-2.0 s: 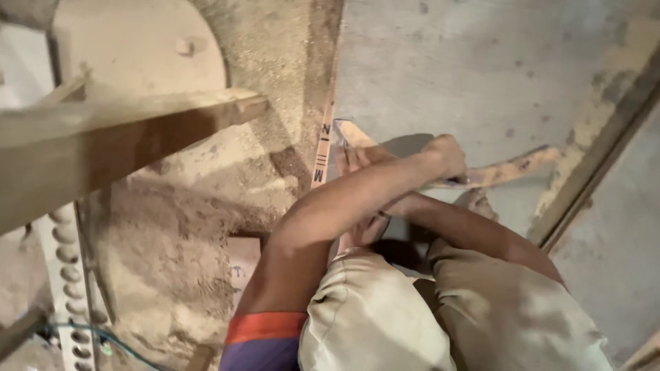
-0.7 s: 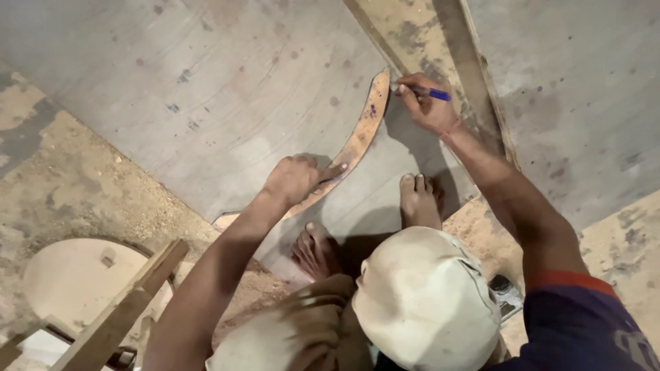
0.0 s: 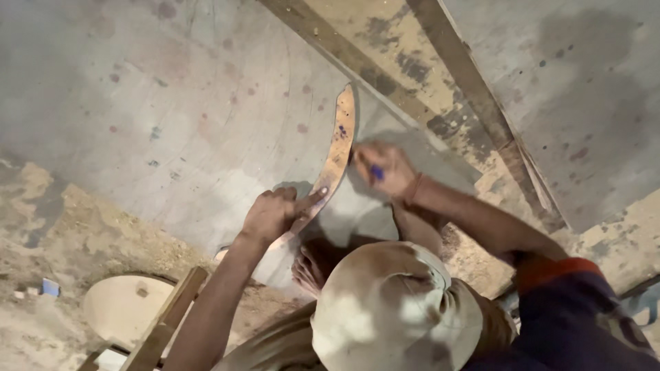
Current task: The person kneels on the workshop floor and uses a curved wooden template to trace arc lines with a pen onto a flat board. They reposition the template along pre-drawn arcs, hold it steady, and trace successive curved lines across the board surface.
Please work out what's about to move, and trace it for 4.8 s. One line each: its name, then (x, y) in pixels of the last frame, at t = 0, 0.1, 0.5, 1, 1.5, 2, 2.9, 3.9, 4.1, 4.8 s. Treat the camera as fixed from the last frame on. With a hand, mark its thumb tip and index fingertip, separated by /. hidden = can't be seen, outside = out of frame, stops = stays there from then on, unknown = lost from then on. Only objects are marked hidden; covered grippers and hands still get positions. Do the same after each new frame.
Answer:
curved wooden template: (318, 199) (318, 199) (319, 194) (314, 200) (308, 197) (308, 197) (308, 197) (317, 196) (331, 205) (332, 209)
blue-capped pen: (371, 168) (361, 190) (362, 205) (414, 217) (605, 210) (625, 100) (621, 87) (387, 103) (401, 109) (405, 109)
left hand: (302, 212)/(324, 190) (305, 215)/(323, 191) (295, 204)/(323, 185) (314, 209)/(328, 186) (374, 235)/(388, 218) (344, 253)/(340, 241) (260, 284)/(244, 285) (259, 237)/(222, 246) (274, 251)/(239, 258) (282, 254)/(239, 265)
right hand: (359, 162)/(355, 151) (353, 181)/(348, 167) (350, 199)/(346, 187) (382, 226)/(375, 212) (585, 192)/(593, 176) (619, 77)/(651, 57) (612, 74)/(632, 52) (361, 113)/(360, 79) (371, 116)/(371, 87) (378, 118)/(380, 91)

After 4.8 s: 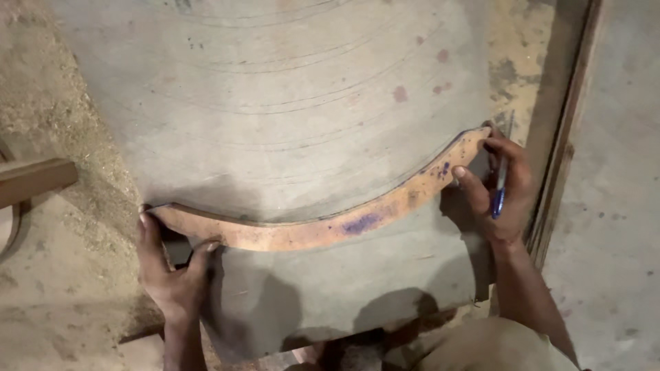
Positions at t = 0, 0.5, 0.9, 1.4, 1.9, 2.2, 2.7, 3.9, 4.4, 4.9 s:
curved wooden template: (335, 229) (352, 217) (353, 217) (337, 227) (337, 229) (341, 228) (340, 226) (335, 222) stops
blue-capped pen: (501, 180) (505, 183) (506, 187) (498, 185) (494, 194) (492, 186) (491, 188) (248, 158) (153, 169) (253, 200)
left hand: (214, 239)/(144, 217) (225, 233)/(150, 208) (223, 229)/(150, 197) (215, 234)/(145, 208) (210, 230)/(151, 205) (207, 224)/(139, 201) (210, 226)/(149, 201) (366, 272)/(348, 225) (354, 268)/(348, 223) (362, 266)/(352, 224)
right hand: (460, 168)/(487, 143) (471, 164)/(481, 161) (474, 174)/(480, 166) (462, 167)/(490, 147) (454, 170)/(488, 150) (448, 170)/(480, 151) (446, 171)/(483, 144) (226, 181)/(216, 167) (143, 191)/(141, 189) (243, 215)/(237, 213)

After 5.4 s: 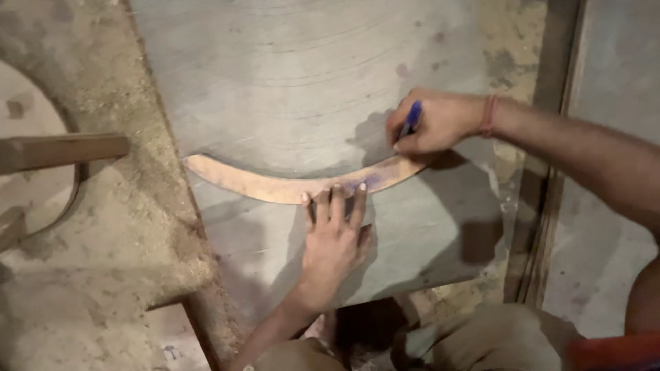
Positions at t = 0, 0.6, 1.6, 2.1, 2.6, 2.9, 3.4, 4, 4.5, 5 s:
curved wooden template: (332, 190) (349, 187) (352, 180) (355, 176) (360, 171) (362, 172) (361, 175) (347, 182) stops
blue-capped pen: (408, 124) (493, 63) (434, 190) (424, 190) (376, 204) (350, 212) (309, 224) (473, 175) (523, 123) (496, 152)
left hand: (368, 230)/(359, 185) (366, 231)/(359, 186) (348, 193)/(358, 179) (349, 177)/(353, 171) (320, 198)/(349, 189) (322, 204)/(338, 193) (339, 196)/(333, 181) (347, 186)/(352, 177) (336, 171)/(369, 185) (335, 172)/(367, 182)
right hand: (398, 148)/(393, 149) (470, 96)/(465, 96) (418, 189)/(414, 163) (405, 183)/(402, 168) (263, 208)/(251, 206) (246, 211)/(235, 206) (292, 222)/(291, 216) (446, 165)/(447, 158) (499, 111)/(499, 108) (479, 137)/(475, 134)

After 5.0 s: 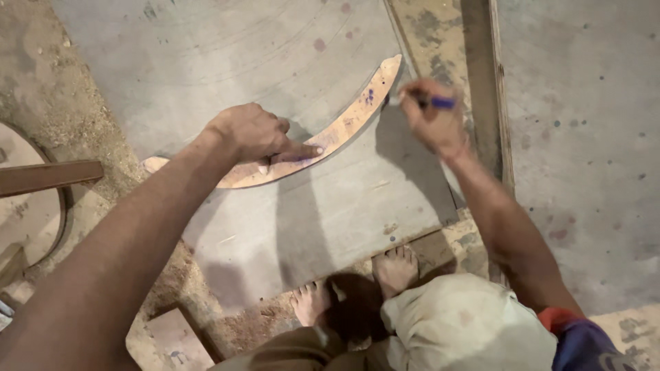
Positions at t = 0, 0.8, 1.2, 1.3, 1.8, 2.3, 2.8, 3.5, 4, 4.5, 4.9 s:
curved wooden template: (299, 158) (293, 157) (306, 177) (312, 183) (311, 186) (314, 180) (316, 179) (317, 185) (319, 176) (315, 178) (313, 181)
blue-capped pen: (428, 100) (415, 80) (425, 105) (429, 111) (432, 115) (426, 115) (436, 113) (434, 118) (425, 110) (429, 113) (428, 118)
left hand: (282, 150)/(316, 155) (187, 161)/(140, 143) (203, 183)/(156, 170) (211, 196)/(159, 184) (216, 206)/(163, 197) (222, 205)/(174, 195) (221, 202)/(173, 190) (219, 204)/(177, 196) (313, 206)/(286, 177) (243, 191)/(210, 174) (205, 197)/(162, 188)
right hand: (408, 90)/(405, 88) (392, 74)/(405, 47) (403, 94)/(415, 72) (405, 102)/(416, 80) (406, 105)/(417, 80) (395, 106)/(408, 88) (408, 103)/(420, 82) (406, 113)/(424, 88) (394, 109)/(411, 82) (397, 109)/(414, 82) (398, 114)/(409, 97)

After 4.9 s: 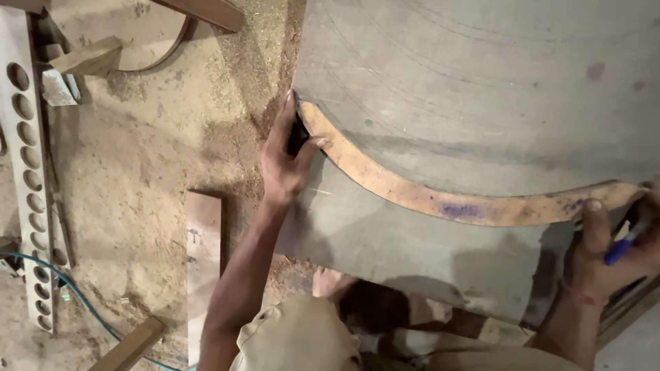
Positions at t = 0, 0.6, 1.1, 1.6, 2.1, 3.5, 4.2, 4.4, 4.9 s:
curved wooden template: (443, 207) (445, 206) (437, 208) (440, 204) (443, 205) (444, 202) (435, 202) (429, 198) (424, 203)
blue-capped pen: (624, 241) (623, 244) (627, 242) (620, 241) (619, 239) (372, 75) (378, 131) (425, 166) (594, 173)
left hand: (321, 138)/(290, 100) (317, 141)/(290, 103) (311, 139)/(285, 105) (316, 136)/(292, 106) (319, 133)/(293, 103) (438, 266)/(443, 209) (438, 265)/(443, 208) (437, 265)/(439, 212) (428, 263)/(436, 210)
right hand: (589, 209)/(620, 201) (591, 207)/(639, 196) (591, 210)/(643, 198) (586, 207)/(634, 195) (588, 201)/(639, 190) (344, 94)/(343, 89) (355, 137)/(355, 129) (403, 174)/(401, 167) (557, 191)/(558, 188)

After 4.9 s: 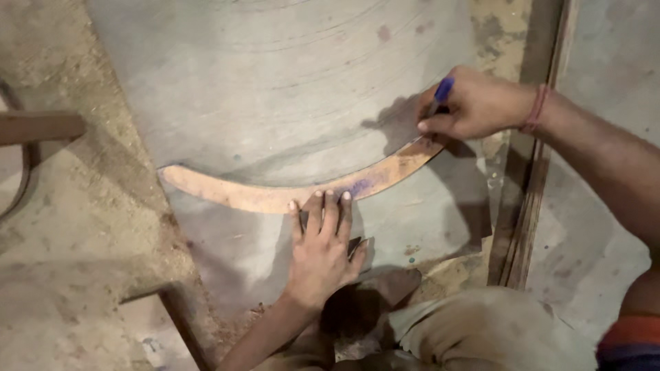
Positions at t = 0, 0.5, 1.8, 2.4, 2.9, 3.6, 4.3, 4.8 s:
curved wooden template: (332, 193) (337, 197) (355, 179) (347, 171) (360, 164) (334, 188) (332, 187) (330, 184)
blue-capped pen: (437, 101) (507, 53) (449, 193) hidden hidden (491, 148) (503, 126) (475, 177)
left hand: (364, 242)/(343, 194) (362, 245)/(343, 198) (349, 193)/(317, 182) (334, 179)/(317, 161) (338, 176)/(333, 156) (358, 195)/(313, 188) (329, 178)/(352, 185) (307, 177)/(349, 174)
right hand: (421, 128)/(423, 126) (476, 90)/(476, 82) (414, 174)/(408, 163) (200, 204)/(190, 195) (233, 207)/(228, 204) (464, 142)/(464, 137) (482, 112)/(483, 107) (463, 155)/(462, 145)

